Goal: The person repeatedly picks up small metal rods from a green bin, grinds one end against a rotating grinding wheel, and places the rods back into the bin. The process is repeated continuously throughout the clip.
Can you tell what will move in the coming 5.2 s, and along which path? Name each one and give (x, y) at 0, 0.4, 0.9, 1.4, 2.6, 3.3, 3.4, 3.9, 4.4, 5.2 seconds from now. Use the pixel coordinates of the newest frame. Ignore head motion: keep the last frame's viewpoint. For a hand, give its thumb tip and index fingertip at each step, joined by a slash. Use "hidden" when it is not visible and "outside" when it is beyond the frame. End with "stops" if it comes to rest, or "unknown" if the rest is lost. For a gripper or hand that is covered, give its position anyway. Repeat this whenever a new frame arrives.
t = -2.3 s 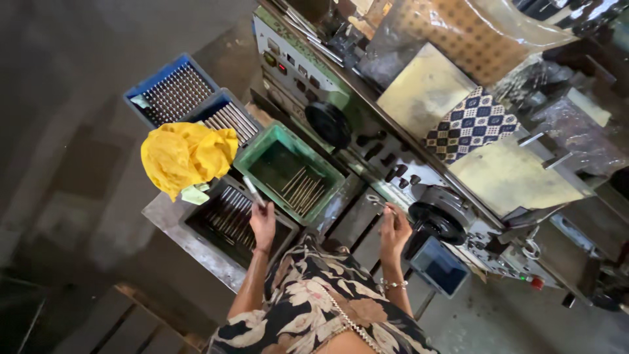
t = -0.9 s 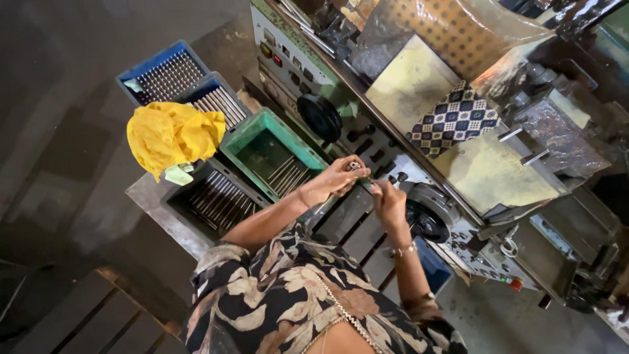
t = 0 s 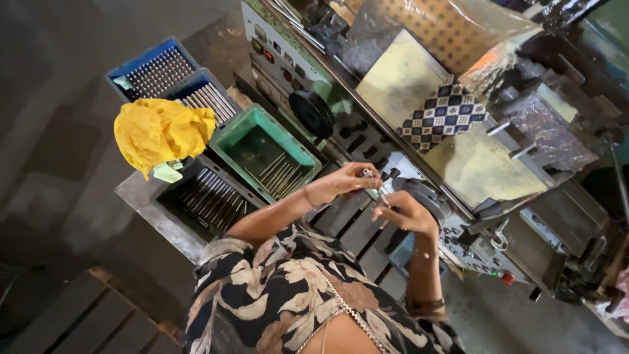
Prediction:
steel rod: (366, 174) (377, 184) (411, 196) (436, 188) (542, 65) (512, 44) (512, 43) (520, 38) (538, 12) (522, 21)
steel rod: hidden hidden hidden hidden hidden hidden hidden (530, 11) (547, 20) (533, 22)
small metal ring clamp: (374, 186) (387, 195) (421, 207) (469, 183) (577, 39) hidden hidden hidden outside outside
long metal lever: (621, 187) (621, 187) (621, 187) (621, 187) (621, 187) outside outside outside outside outside
left hand: (381, 182)/(378, 183) (393, 190)/(387, 193) (430, 206)/(421, 206) (476, 181)/(468, 185) (589, 47)/(576, 52) (527, 11)/(511, 9) (526, 11)/(509, 9) (533, 11)/outside (556, 2)/outside (537, 12)/(526, 6)
right hand: (378, 212)/(378, 218) (397, 217)/(405, 226) (428, 234)/(442, 241) (465, 202)/(469, 215) outside outside outside outside outside outside

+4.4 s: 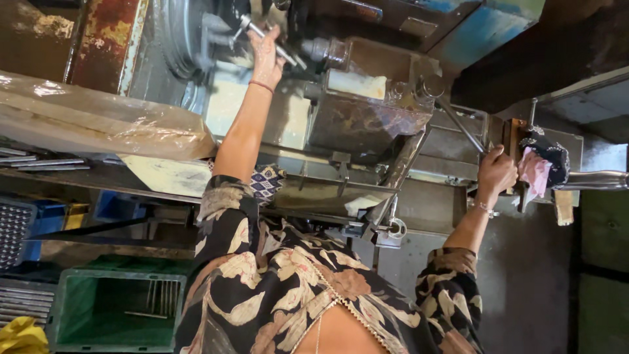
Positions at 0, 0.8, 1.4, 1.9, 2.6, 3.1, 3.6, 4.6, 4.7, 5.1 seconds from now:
steel rod: (270, 43) (267, 51) (259, 48) (257, 45) (270, 77) hidden hidden hidden hidden hidden
steel rod: (285, 46) (278, 46) (265, 43) (255, 53) (199, 219) (192, 265) outside outside outside hidden
small metal ring clamp: (241, 29) (240, 35) (229, 48) (219, 44) (243, 76) hidden hidden hidden hidden hidden
small metal ring clamp: (246, 30) (255, 29) (239, 35) hidden hidden (182, 260) outside outside outside outside
long metal lever: (463, 127) (464, 128) (461, 134) (476, 149) stops
left hand: (277, 27)/(264, 25) (272, 36)/(259, 32) (258, 37)/(238, 33) (250, 28)/(236, 27) (212, 222)/(206, 211) (198, 256)/(203, 254) outside outside outside outside
right hand: (500, 143)/(495, 157) (504, 142)/(499, 158) (492, 154)/(489, 168) (467, 212)/(481, 215) (400, 265)/(392, 266) (313, 260)/(307, 265) (255, 339)/(249, 343) outside outside outside

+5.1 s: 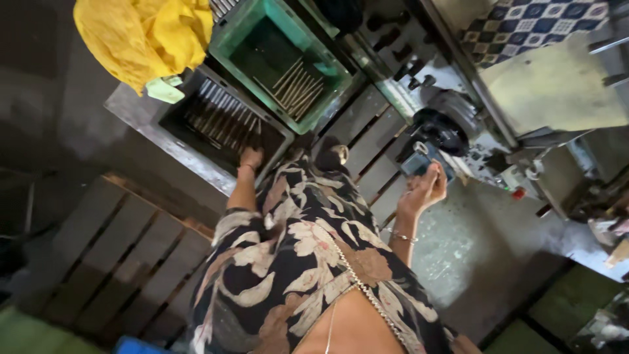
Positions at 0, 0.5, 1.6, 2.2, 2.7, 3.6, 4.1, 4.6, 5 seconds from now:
steel rod: hidden (260, 141) (405, 117) (401, 111) (412, 123) (483, 136) (474, 127) (352, 5) outside
small metal ring clamp: (424, 151) (414, 155) (414, 120) (409, 121) (418, 127) (486, 148) (525, 105) outside outside
left hand: (267, 136)/(261, 134) (272, 139)/(268, 149) (413, 128)/(415, 107) (418, 121)/(407, 121) (435, 134)/(426, 127) (504, 149)/(492, 144) (528, 93)/(516, 93) outside outside
right hand: (436, 167)/(433, 164) (427, 168)/(423, 164) (429, 135)/(419, 129) (417, 137)/(425, 133) (427, 144)/(427, 140) (480, 177)/(480, 174) (532, 132)/(527, 142) (573, 125)/(563, 135) outside

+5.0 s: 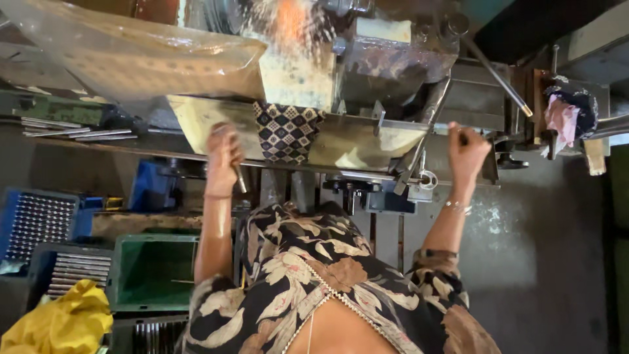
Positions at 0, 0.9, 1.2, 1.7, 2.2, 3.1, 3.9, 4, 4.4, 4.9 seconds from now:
steel rod: (235, 167) (301, 19) (298, 12) hidden hidden hidden outside outside outside outside
small metal ring clamp: (220, 130) hidden hidden hidden hidden hidden outside outside outside outside
long metal lever: (499, 79) (492, 61) (494, 58) (496, 56) (496, 56) (497, 56) (497, 52) (498, 53) stops
left hand: (230, 128)/(228, 126) outside outside outside outside outside outside outside outside outside
right hand: (454, 125)/(456, 135) (540, 51)/(534, 71) (544, 49)/(536, 67) (546, 49)/(539, 66) (547, 49)/(536, 70) (547, 50)/(535, 71) (550, 47)/(543, 65) (552, 45)/(545, 65) (555, 45)/(544, 64) (542, 55)/(536, 73)

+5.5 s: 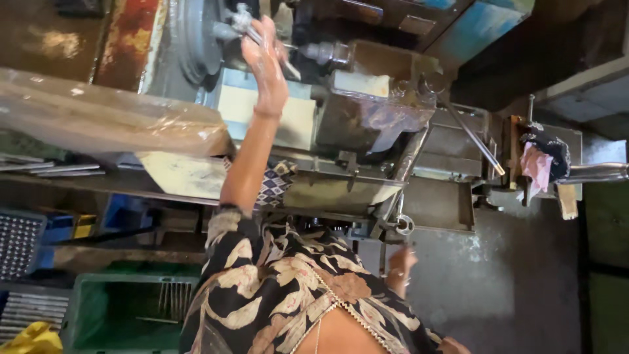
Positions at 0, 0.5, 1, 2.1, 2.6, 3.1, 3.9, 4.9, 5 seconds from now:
steel rod: (273, 52) (223, 184) (173, 237) (212, 283) (205, 296) (231, 310) (191, 322) outside outside
small metal ring clamp: (242, 20) hidden hidden (183, 303) (176, 312) (206, 318) (158, 342) outside outside
small metal ring clamp: (255, 37) (268, 48) hidden hidden hidden hidden hidden hidden hidden
metal snap gauge: hidden hidden (371, 180) (415, 291) (399, 292) (325, 303) (315, 287) hidden hidden
left hand: (266, 26)/(267, 31) (239, 181)/(235, 176) (162, 231)/(179, 238) (166, 290)/(167, 289) (159, 301)/(160, 299) (189, 304)/(195, 312) (148, 328)/(157, 337) (180, 345)/outside outside
right hand: (456, 233)/(441, 233) (436, 203)/(431, 216) (375, 180)/(371, 186) (427, 279)/(411, 269) (416, 287)/(402, 279) (336, 299)/(327, 295) (318, 286)/(318, 281) (207, 345)/(206, 349) (205, 347)/(202, 350)

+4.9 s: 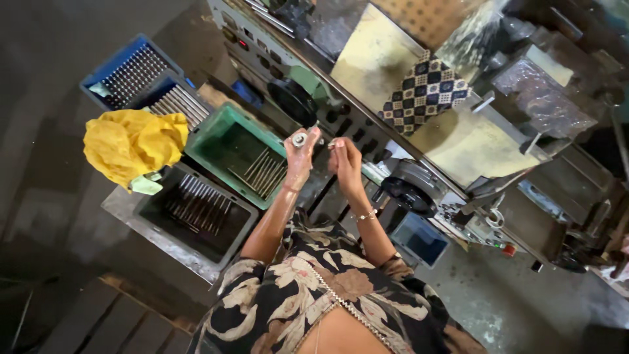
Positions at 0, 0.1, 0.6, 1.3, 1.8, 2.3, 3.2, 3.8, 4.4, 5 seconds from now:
steel rod: (300, 141) (298, 144) (282, 145) (292, 184) hidden hidden hidden hidden hidden hidden
steel rod: hidden hidden hidden hidden hidden hidden (241, 229) (253, 214) (357, 159) (396, 189)
steel rod: (245, 182) (245, 182) (245, 182) (245, 182) (258, 189) (281, 180) hidden hidden hidden hidden
small metal ring clamp: (314, 142) (312, 145) (306, 145) (377, 175) (386, 212) (367, 203) (371, 202) (375, 194) (379, 164) (401, 192)
left hand: (316, 130)/(308, 150) (315, 133)/(305, 150) (293, 130)/(295, 145) (288, 197)/(290, 194) (270, 197)/(263, 186) (286, 192)/(287, 190) (246, 221)/(246, 219) (259, 195)/(255, 197) (348, 167)/(349, 158) (398, 199)/(405, 184)
right hand: (337, 142)/(328, 149) (335, 141)/(326, 147) (306, 144)/(305, 140) (383, 177)/(383, 174) (394, 220)/(394, 217) (375, 212)/(376, 209) (378, 207)/(379, 204) (380, 201)/(382, 198) (387, 180)/(387, 174) (416, 186)/(405, 197)

